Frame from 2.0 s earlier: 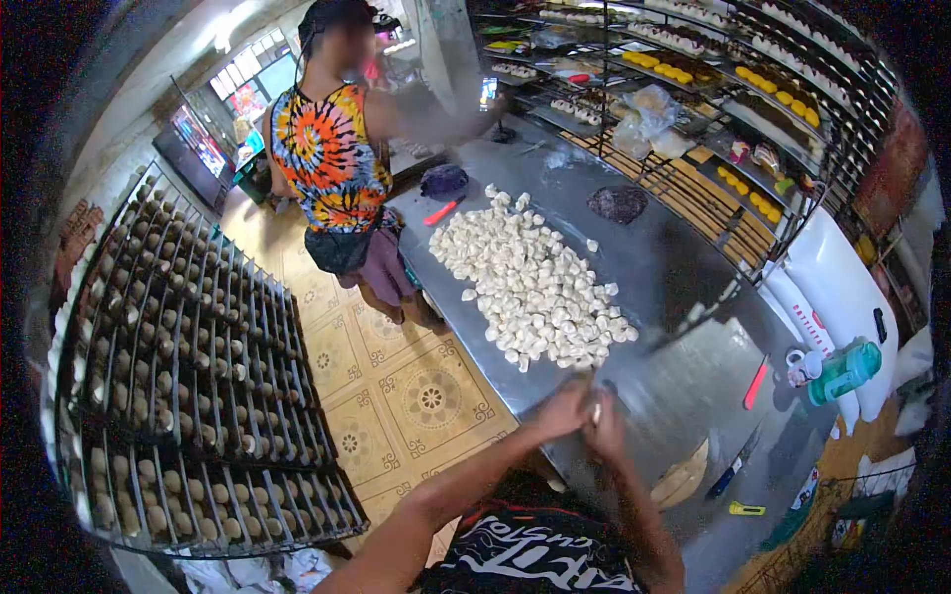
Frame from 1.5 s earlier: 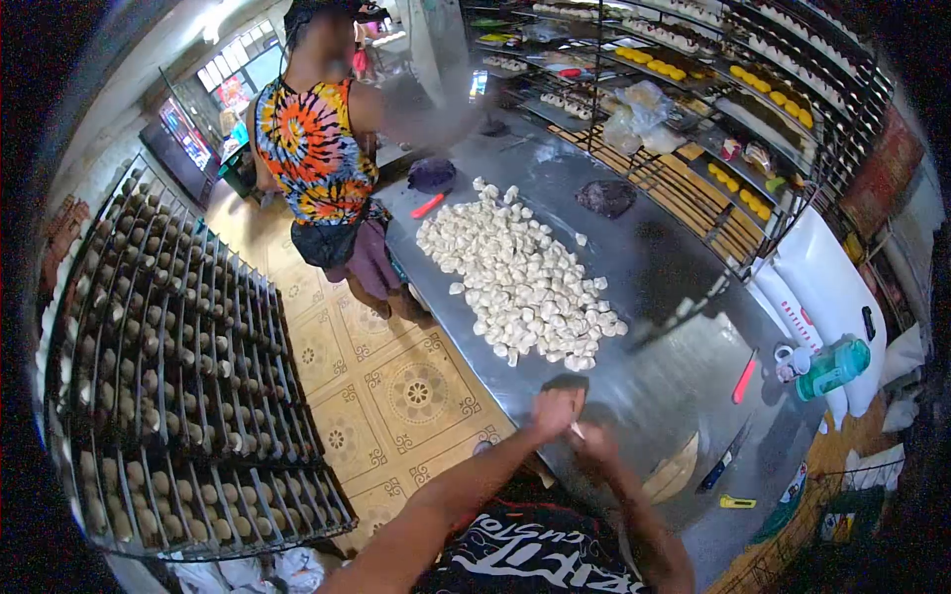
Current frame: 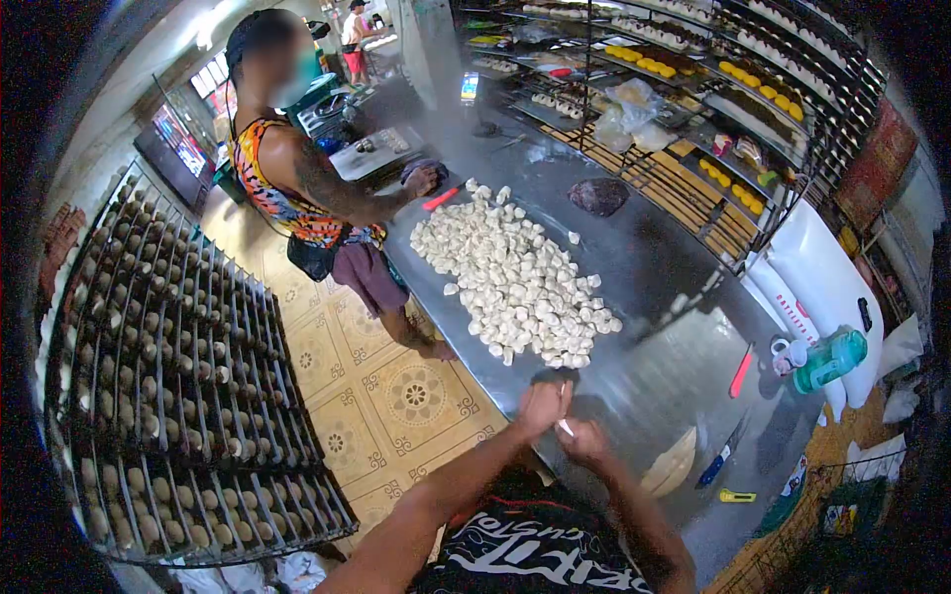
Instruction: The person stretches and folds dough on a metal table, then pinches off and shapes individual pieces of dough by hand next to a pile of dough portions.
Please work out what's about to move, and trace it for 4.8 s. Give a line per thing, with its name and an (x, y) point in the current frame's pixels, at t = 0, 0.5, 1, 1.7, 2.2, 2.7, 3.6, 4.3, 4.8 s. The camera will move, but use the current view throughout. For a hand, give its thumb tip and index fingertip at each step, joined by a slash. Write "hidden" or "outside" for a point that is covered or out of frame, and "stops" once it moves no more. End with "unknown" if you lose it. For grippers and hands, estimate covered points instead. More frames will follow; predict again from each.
short dough rope: (566, 428) (572, 431) (586, 401) (558, 431) (571, 426) (590, 397) (571, 428) (489, 423) (584, 455)
left hand: (567, 388)/(552, 396) (573, 419)/(569, 423) (576, 361)/(575, 353) (567, 377)/(556, 376) (576, 418)/(567, 424) (575, 360)/(572, 341) (581, 429)/(584, 423) (551, 332)/(539, 315) (577, 458)/(573, 459)
right hand: (559, 436)/(561, 420) (564, 431)/(569, 411) (578, 401)/(584, 395) (562, 446)/(564, 434) (560, 433)/(561, 421) (573, 400)/(575, 393) (568, 431)/(570, 419) (494, 421)/(495, 411) (611, 464)/(618, 457)

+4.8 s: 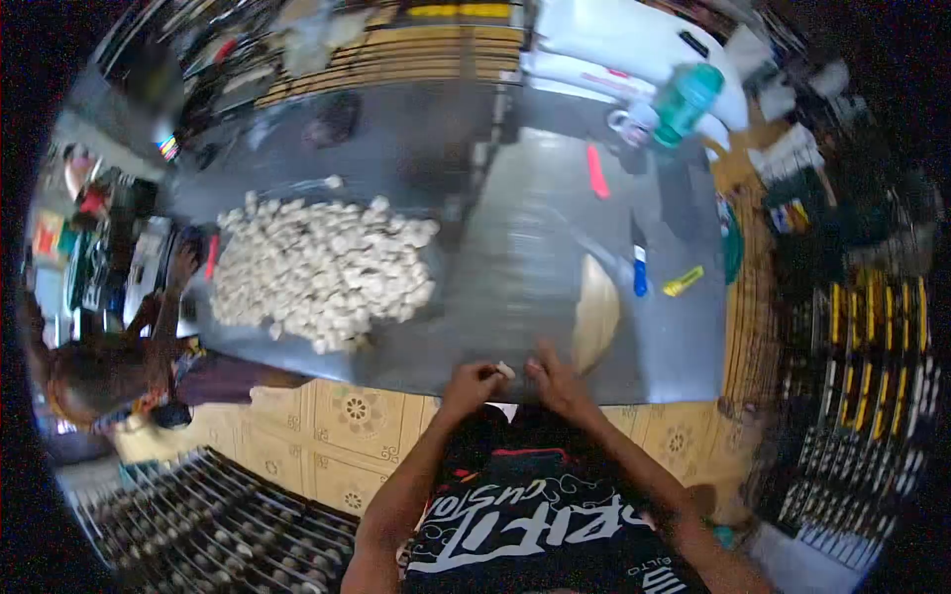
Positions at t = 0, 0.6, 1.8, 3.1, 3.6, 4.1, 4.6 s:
long dough strip: (588, 315) (604, 309) (506, 385) (488, 363) (540, 378) (470, 406) (489, 385)
tapered dough strip: (605, 315) (621, 302) (604, 322) stops
left hand: (501, 379)/(500, 381) (601, 287)/(592, 262) (492, 381)/(488, 364) (464, 379)/(459, 367) (470, 383)/(468, 384) (414, 354)/(407, 354) (475, 395)/(474, 394)
right hand: (534, 367)/(536, 350) (626, 300)/(624, 285) (539, 414)/(538, 409) (514, 359)/(511, 345) (472, 410)/(473, 403) (472, 420)/(466, 410) (477, 421)/(472, 410)

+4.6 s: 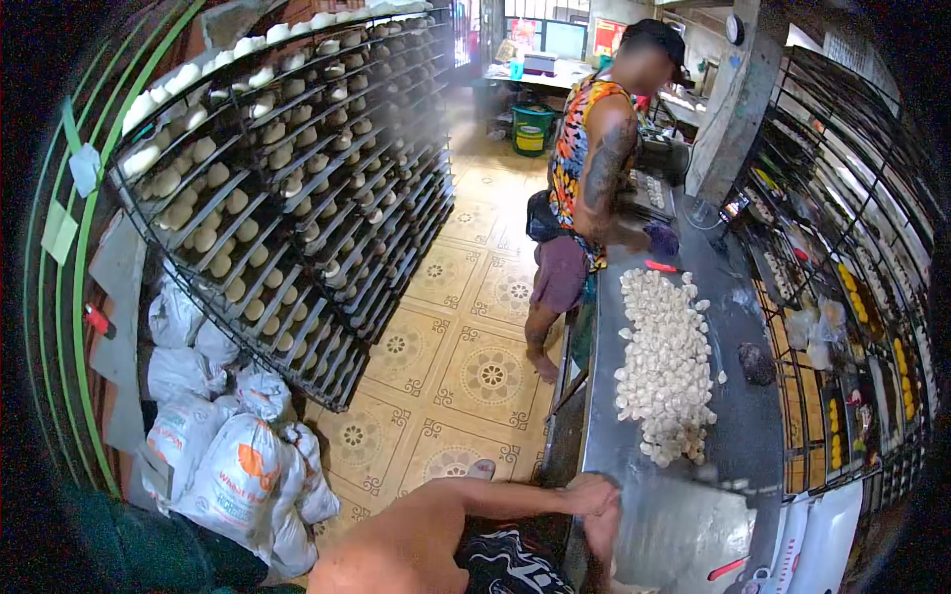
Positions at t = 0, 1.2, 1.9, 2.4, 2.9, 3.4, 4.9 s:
long dough strip: (612, 512) (633, 502) (626, 495) (604, 549) (614, 504) (599, 510) (592, 508)
left hand: (601, 503)/(599, 501) (651, 474)/(657, 458) (652, 478)/(654, 467) (616, 495)/(598, 492) (616, 504)/(614, 501) (635, 476)/(627, 468) (628, 474)/(615, 472)
right hand: (591, 505)/(594, 501) (608, 508)/(615, 501) (604, 509)/(608, 507) (594, 505)/(595, 506) (612, 509)/(626, 499) (598, 510)/(608, 500) (589, 510)/(593, 499)

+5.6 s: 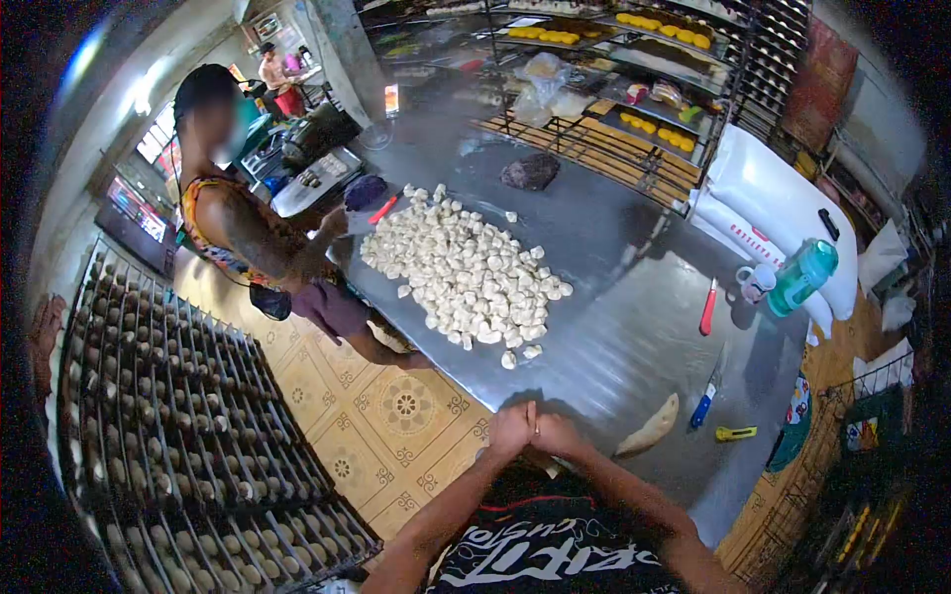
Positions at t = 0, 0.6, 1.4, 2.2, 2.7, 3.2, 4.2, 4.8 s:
long dough strip: (532, 431) (537, 457) (528, 451) (540, 398) (515, 424) hidden hidden hidden
tapered dough strip: (652, 428) (652, 428) (652, 428) (652, 428) (652, 428) (652, 428) (648, 426) (498, 432)
left hand: (533, 406)/(522, 417) (550, 430)/(553, 427) (541, 414)/(543, 402) (526, 388)/(527, 369) (513, 397)/(509, 410) (512, 378)/(511, 361) (460, 421)/(467, 415) (475, 444)/(491, 420)
right hand: (527, 428)/(530, 420) (533, 436)/(535, 419) (532, 420)/(536, 409) (531, 405)/(531, 398) (513, 426)/(514, 415) (559, 416)/(562, 415) (632, 427)/(644, 425) (505, 442)/(504, 427)

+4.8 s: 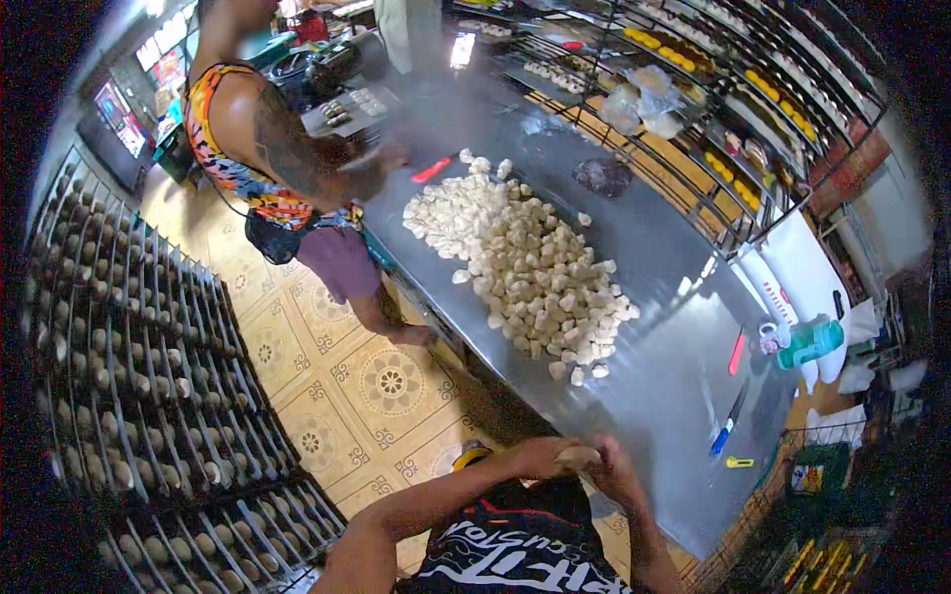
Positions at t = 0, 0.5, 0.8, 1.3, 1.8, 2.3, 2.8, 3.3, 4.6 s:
tapered dough strip: (576, 456) (624, 439) (646, 408) (629, 443) (624, 446) (628, 448) (640, 450) (614, 428) (612, 428)
left hand: (564, 471)/(577, 446) (631, 459)/(638, 435) (666, 401)/(663, 369) (628, 460)/(635, 432) (609, 457)/(620, 435) (618, 435)/(612, 434) (626, 413)/(617, 422) (622, 426)/(622, 422) (624, 386)/(614, 387)
right hand: (591, 469)/(591, 454) (636, 455)/(646, 436) (652, 410)/(665, 389) (633, 471)/(651, 447) (630, 469)/(646, 447) (613, 449)/(618, 436) (614, 436)/(617, 427) (609, 426)/(613, 418) (618, 440)/(619, 434)

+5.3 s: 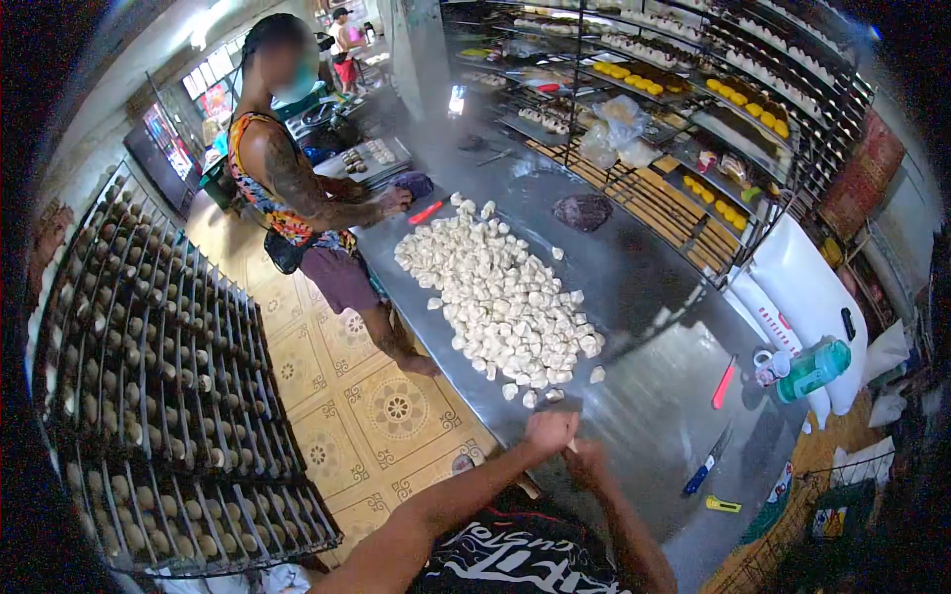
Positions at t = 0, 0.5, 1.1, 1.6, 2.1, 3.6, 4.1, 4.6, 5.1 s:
tapered dough strip: (572, 445) (570, 451) (587, 429) (585, 443) (592, 419) (582, 443) (600, 426) hidden hidden
left hand: (576, 420)/(561, 427) (581, 442)/(584, 433) (589, 386)/(579, 367) (584, 432)/(577, 434) (581, 407)/(584, 385) (581, 429)/(567, 435) (585, 402)/(580, 380) (556, 391)/(554, 384) (581, 471)/(581, 464)
right hand: (564, 455)/(566, 437) (577, 443)/(582, 431) (574, 447)/(578, 437) (578, 437)/(579, 437) (586, 425)/(596, 416) (566, 453)/(568, 449) (581, 426)/(589, 415) (601, 464)/(613, 445) (608, 467)/(623, 446)

